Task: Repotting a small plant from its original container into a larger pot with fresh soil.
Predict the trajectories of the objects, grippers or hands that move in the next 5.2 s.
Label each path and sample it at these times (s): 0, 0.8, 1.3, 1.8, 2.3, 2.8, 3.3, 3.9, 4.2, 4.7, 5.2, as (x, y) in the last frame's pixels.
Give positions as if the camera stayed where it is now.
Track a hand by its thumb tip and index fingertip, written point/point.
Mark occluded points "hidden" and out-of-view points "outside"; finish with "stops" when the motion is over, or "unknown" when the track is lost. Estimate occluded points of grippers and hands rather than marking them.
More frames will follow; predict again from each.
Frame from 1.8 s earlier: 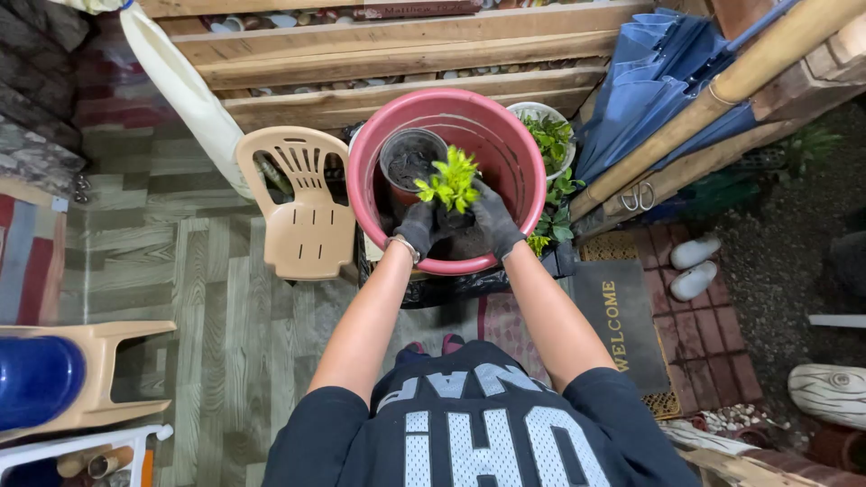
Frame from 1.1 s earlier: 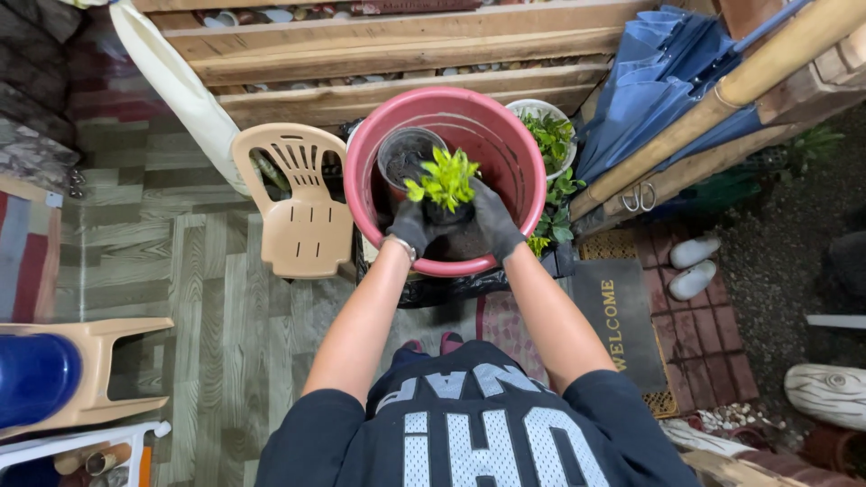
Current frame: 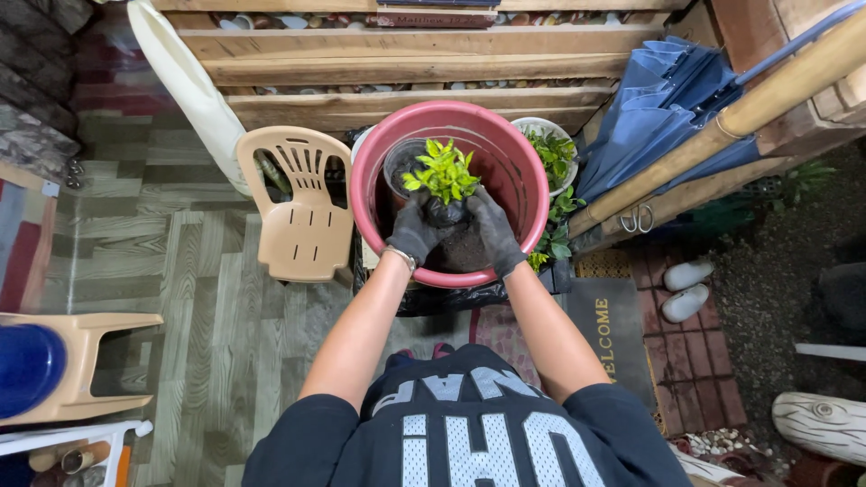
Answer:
small yellow-green plant in black nursery bag: (442, 184) (465, 180) (460, 188) (459, 184) (455, 185) (454, 181) (461, 185) (459, 188) (449, 181) (460, 186) (458, 170)
left hand: (423, 189)/(441, 182) (449, 219)/(445, 188) (444, 214)/(441, 191) (438, 193)/(452, 189) (438, 192)/(451, 187) (427, 184)/(450, 182) (440, 192)/(461, 189) (451, 196)/(463, 195) (442, 194)/(459, 189) (448, 195)/(458, 186) (422, 178)/(452, 180)
right hand: (469, 200)/(465, 183) (476, 200)/(468, 194) (449, 221)/(460, 188) (458, 211)/(467, 182) (465, 203)/(463, 187) (465, 202)/(465, 184) (484, 190)/(474, 180) (471, 196)/(473, 174) (471, 192)/(464, 175) (463, 196)/(467, 177) (451, 203)/(469, 172)

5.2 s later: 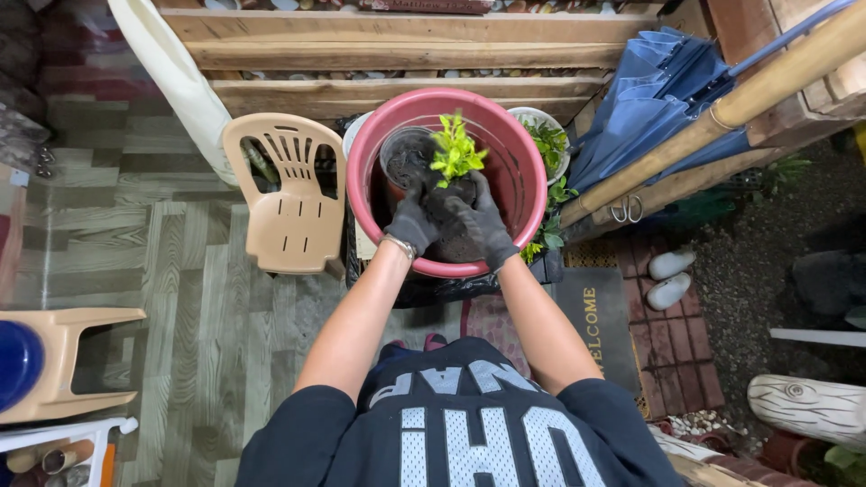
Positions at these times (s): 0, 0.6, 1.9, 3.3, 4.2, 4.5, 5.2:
small yellow-green plant in black nursery bag: (453, 166) (447, 182) (447, 181) (444, 170) (454, 174) (449, 176) (431, 171)
left hand: (416, 174)/(447, 176) (434, 182)/(457, 184) (427, 183)/(446, 180) (417, 181)/(436, 173) (423, 177)/(441, 169) (418, 178)/(434, 170) (407, 180)/(435, 168)
right hand: (447, 200)/(464, 169) (472, 195)/(464, 175) (459, 201)/(455, 183) (460, 203)/(466, 187) (451, 209)/(454, 189) (445, 213)/(447, 198) (450, 206)/(451, 184)

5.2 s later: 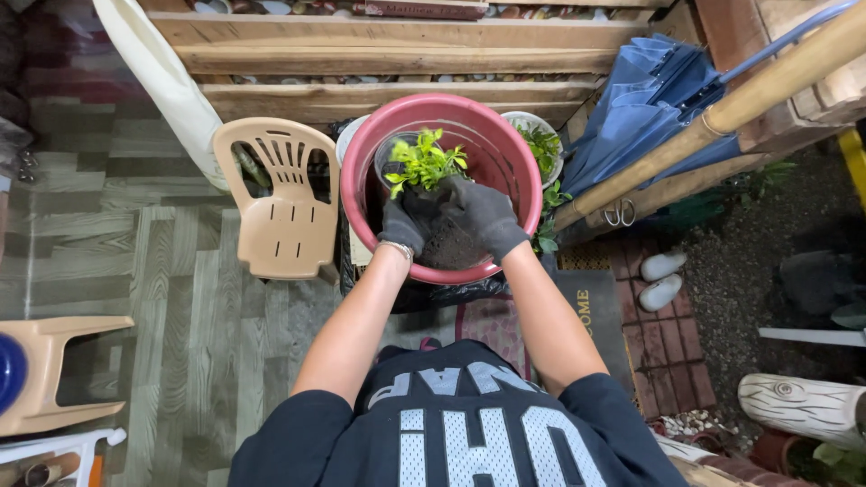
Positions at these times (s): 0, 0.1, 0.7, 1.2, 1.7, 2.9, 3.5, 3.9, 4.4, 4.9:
small yellow-green plant in black nursery bag: (425, 174) (424, 177) (413, 177) (414, 170) (445, 166) (440, 162) (480, 161) (466, 170) (460, 178) (465, 171)
left hand: (400, 184)/(428, 171) (396, 185)/(423, 171) (384, 189)/(412, 176) (385, 180)/(412, 168) (411, 171)/(433, 162) (415, 170)/(442, 161) (427, 168)/(453, 171) (427, 171)/(452, 171) (426, 177)/(458, 178) (423, 182)/(453, 175)
right hand: (444, 209)/(444, 187) (445, 208)/(447, 177) (423, 252)/(406, 239) (433, 267)/(421, 256) (474, 193)/(461, 181) (469, 202)/(454, 172) (446, 189)/(483, 156) (445, 210)/(484, 160) (460, 216)/(473, 162) (459, 217)/(468, 165)

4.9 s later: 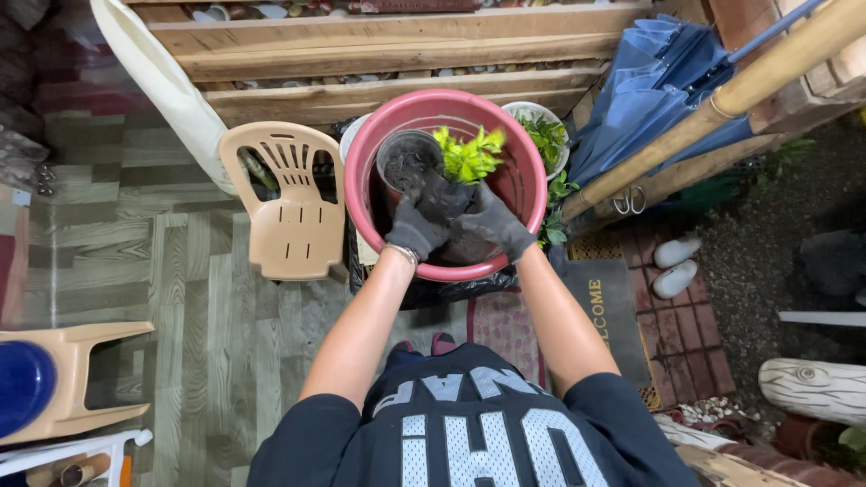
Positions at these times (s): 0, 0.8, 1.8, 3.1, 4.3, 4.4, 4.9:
small yellow-green plant in black nursery bag: (459, 172) (435, 170) (416, 166) (434, 149) (439, 150) (446, 149) (437, 161)
left hand: (418, 185)/(448, 176) (406, 175)/(433, 167) (383, 180)/(415, 165) (401, 163)/(421, 155) (404, 166)/(431, 159) (413, 161)/(438, 157) (433, 178)/(440, 171)
right hand: (454, 220)/(461, 167) (438, 203)/(443, 190) (401, 228)/(393, 208) (448, 165)/(441, 145) (429, 200)/(456, 155) (432, 198)/(456, 160) (442, 207)/(460, 164)

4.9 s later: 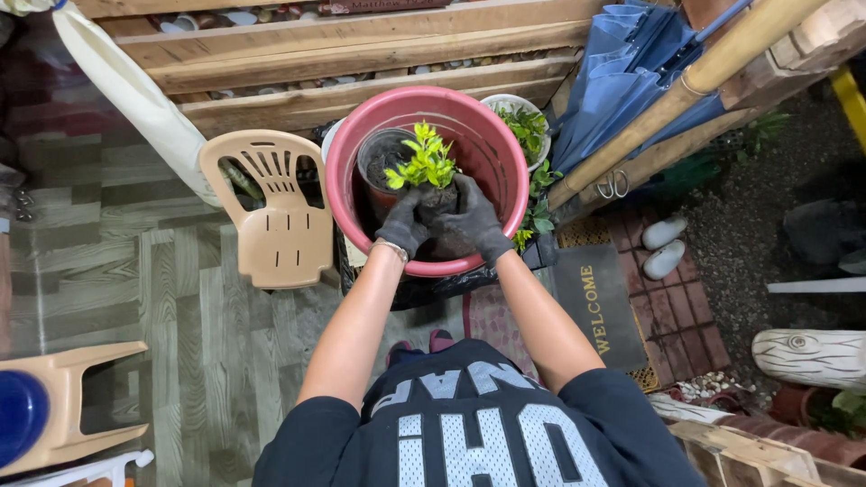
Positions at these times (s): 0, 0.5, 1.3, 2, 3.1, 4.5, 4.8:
right hand: (437, 218)/(453, 173) (446, 203)/(440, 184) (440, 206)/(442, 184) (424, 211)/(416, 203) (452, 190)/(449, 167) (460, 199)/(453, 185) (449, 212)/(442, 177)

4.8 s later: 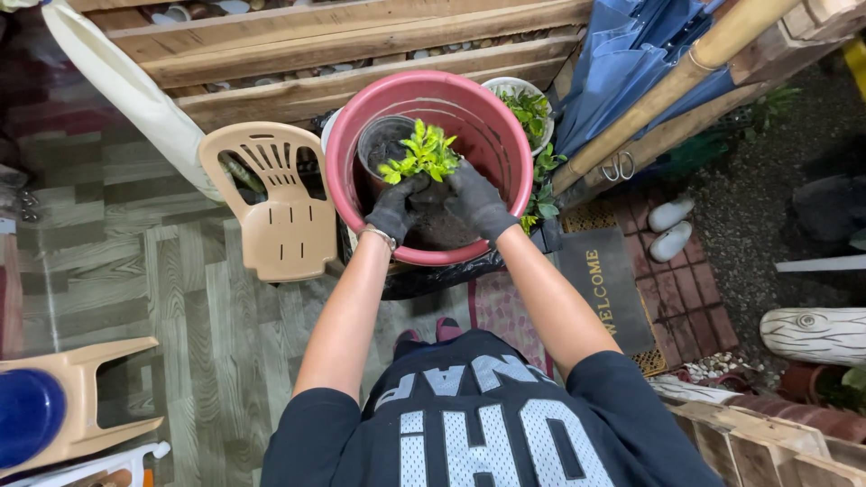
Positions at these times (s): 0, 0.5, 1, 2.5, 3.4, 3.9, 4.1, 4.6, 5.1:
small yellow-green plant in black nursery bag: (424, 164) (423, 166) (421, 161) (424, 174) (419, 175) (422, 173) (413, 169) (423, 173) (412, 178)
left hand: (419, 178)/(423, 170) (419, 181)/(421, 170) (413, 177)/(417, 165) (401, 178)/(416, 176) (420, 193)/(421, 184) (413, 193)/(409, 186) (408, 181)/(417, 177) (412, 180)/(420, 176) (404, 185)/(412, 175)
right hand: (447, 201)/(439, 166) (434, 213)/(430, 196) (441, 196)/(441, 184) (448, 200)/(447, 161) (446, 206)/(436, 171) (438, 197)/(433, 175) (433, 196)/(436, 166) (438, 211)/(436, 172) (450, 207)/(439, 196)

